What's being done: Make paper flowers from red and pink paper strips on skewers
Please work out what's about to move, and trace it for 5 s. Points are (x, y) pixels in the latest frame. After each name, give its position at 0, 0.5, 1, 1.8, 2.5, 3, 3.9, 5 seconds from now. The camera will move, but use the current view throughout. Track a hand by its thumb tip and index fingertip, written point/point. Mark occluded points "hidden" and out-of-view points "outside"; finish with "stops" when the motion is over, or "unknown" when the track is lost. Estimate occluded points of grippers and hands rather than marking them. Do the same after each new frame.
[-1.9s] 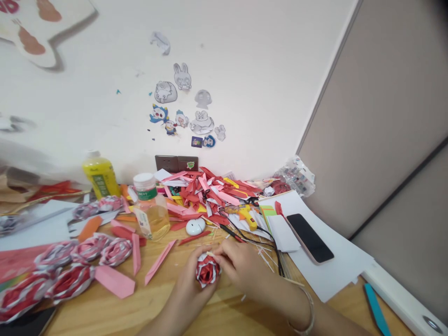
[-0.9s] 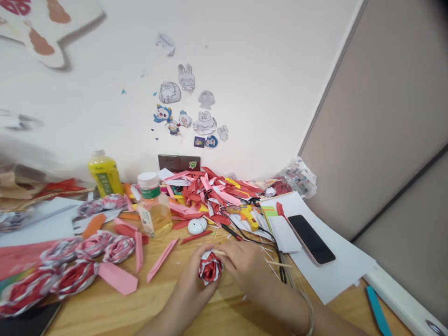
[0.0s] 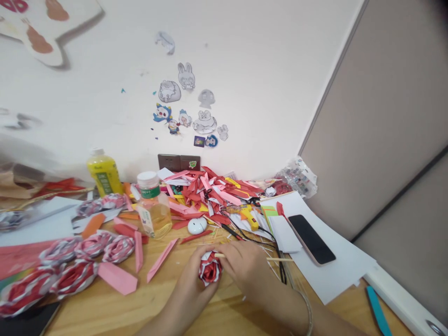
wooden skewer: (267, 259) (267, 261) (266, 260) (268, 258) (266, 259) (270, 263) (257, 261) (267, 268)
left hand: (215, 273)/(216, 249) (214, 274)/(217, 249) (213, 274)/(217, 251) (212, 274)/(216, 250) (213, 274)/(216, 251) (214, 268)/(211, 248) (217, 269)/(208, 249) (215, 264)/(208, 242)

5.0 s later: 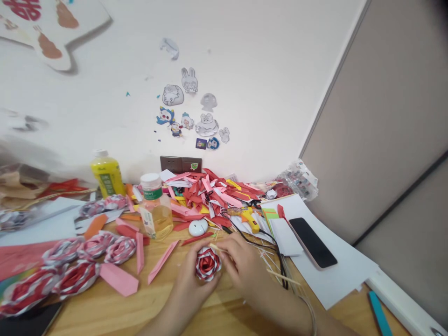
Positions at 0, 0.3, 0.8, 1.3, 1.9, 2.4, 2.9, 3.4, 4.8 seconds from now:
wooden skewer: (268, 271) (268, 272) (269, 276) (272, 278) (271, 283) (271, 284) (274, 280) (274, 277) (269, 272)
left hand: (216, 266)/(209, 244) (216, 266)/(210, 248) (217, 270)/(212, 251) (217, 269)/(211, 249) (217, 271)/(213, 251) (216, 271)/(212, 251) (216, 270)/(213, 249) (217, 270)/(213, 250) (216, 269)/(219, 252)
right hand: (222, 252)/(213, 250) (220, 256)/(211, 251) (222, 255)/(214, 257) (221, 256)/(216, 256) (221, 258)/(216, 263) (220, 256)/(213, 257) (220, 252)/(222, 257) (221, 256)/(221, 261) (222, 259)/(217, 258)

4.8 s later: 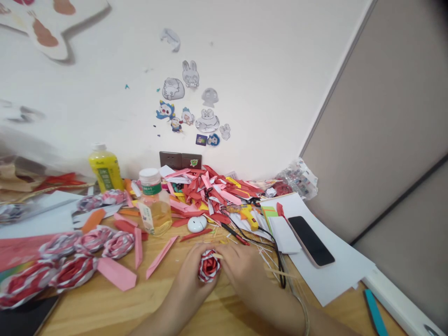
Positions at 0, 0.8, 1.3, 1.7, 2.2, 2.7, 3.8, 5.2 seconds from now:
red and white paper rose: (209, 266) (209, 266) (205, 257) (206, 259) (207, 261) (208, 262) stops
wooden skewer: (267, 269) (268, 266) (267, 261) (266, 258) (267, 258) (270, 265) stops
left hand: (214, 265)/(217, 248) (213, 267)/(217, 249) (209, 261)/(208, 242) (208, 264)/(208, 243) (209, 265)/(212, 244) (209, 266)/(213, 245) (208, 266)/(213, 246) (209, 269)/(216, 249)
right hand: (221, 255)/(216, 254) (219, 252)/(216, 254) (221, 251)/(216, 254) (218, 255)/(213, 255) (218, 252)/(214, 255) (220, 255)/(215, 258) (219, 258)/(216, 262) (217, 257)/(218, 266)

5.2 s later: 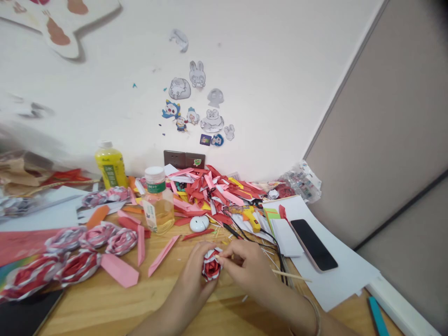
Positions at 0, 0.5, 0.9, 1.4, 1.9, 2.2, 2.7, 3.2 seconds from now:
red and white paper rose: (211, 265) (211, 265) (211, 262) (211, 262) (211, 262) (211, 260) (209, 255) (207, 252)
wooden skewer: (274, 271) (273, 271) (268, 255) (267, 256) (267, 257) (269, 257) (269, 262) (265, 258)
left hand: (211, 269)/(219, 249) (210, 269)/(217, 248) (210, 267)/(217, 246) (210, 268)/(217, 246) (210, 268)/(216, 246) (210, 266)/(216, 245) (210, 260)/(208, 240) (211, 259)/(211, 237)
right hand: (220, 258)/(220, 266) (222, 259)/(221, 266) (223, 255)/(220, 257) (223, 256)/(220, 259) (222, 256)/(219, 258) (226, 255)/(218, 250) (226, 255)/(213, 246) (220, 253)/(219, 243)

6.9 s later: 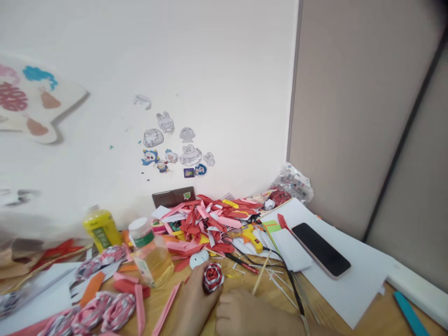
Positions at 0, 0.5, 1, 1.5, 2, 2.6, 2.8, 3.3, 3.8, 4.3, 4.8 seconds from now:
red and white paper rose: (213, 277) (215, 275) (214, 275) (213, 274) (193, 307) (194, 311) (195, 310) (198, 311) stops
wooden skewer: (258, 281) (258, 279) (259, 284) (251, 298) (264, 303) (249, 281) (249, 279) (245, 277) (247, 277) (252, 286) (254, 294)
right hand: outside/(226, 334) outside/(223, 334) outside outside (210, 313)/(216, 314) (203, 297)/(196, 297) (205, 295)/(199, 295) stops

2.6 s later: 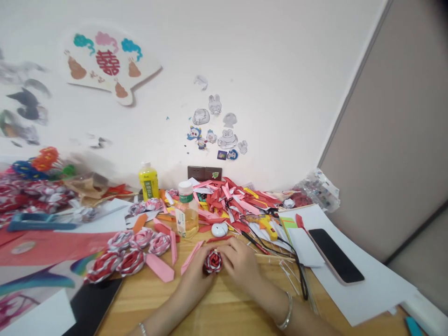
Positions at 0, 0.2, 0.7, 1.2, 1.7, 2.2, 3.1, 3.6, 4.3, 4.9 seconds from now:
wooden skewer: (262, 255) (263, 253) (260, 251) (261, 252) (264, 260) (264, 266) (264, 265) (262, 268) stops
right hand: (222, 253)/(216, 252) (224, 253)/(219, 252) (224, 253)/(218, 252) (224, 254)/(220, 253) (225, 254)/(219, 255) (224, 256)/(219, 254) (223, 255)/(223, 259) stops

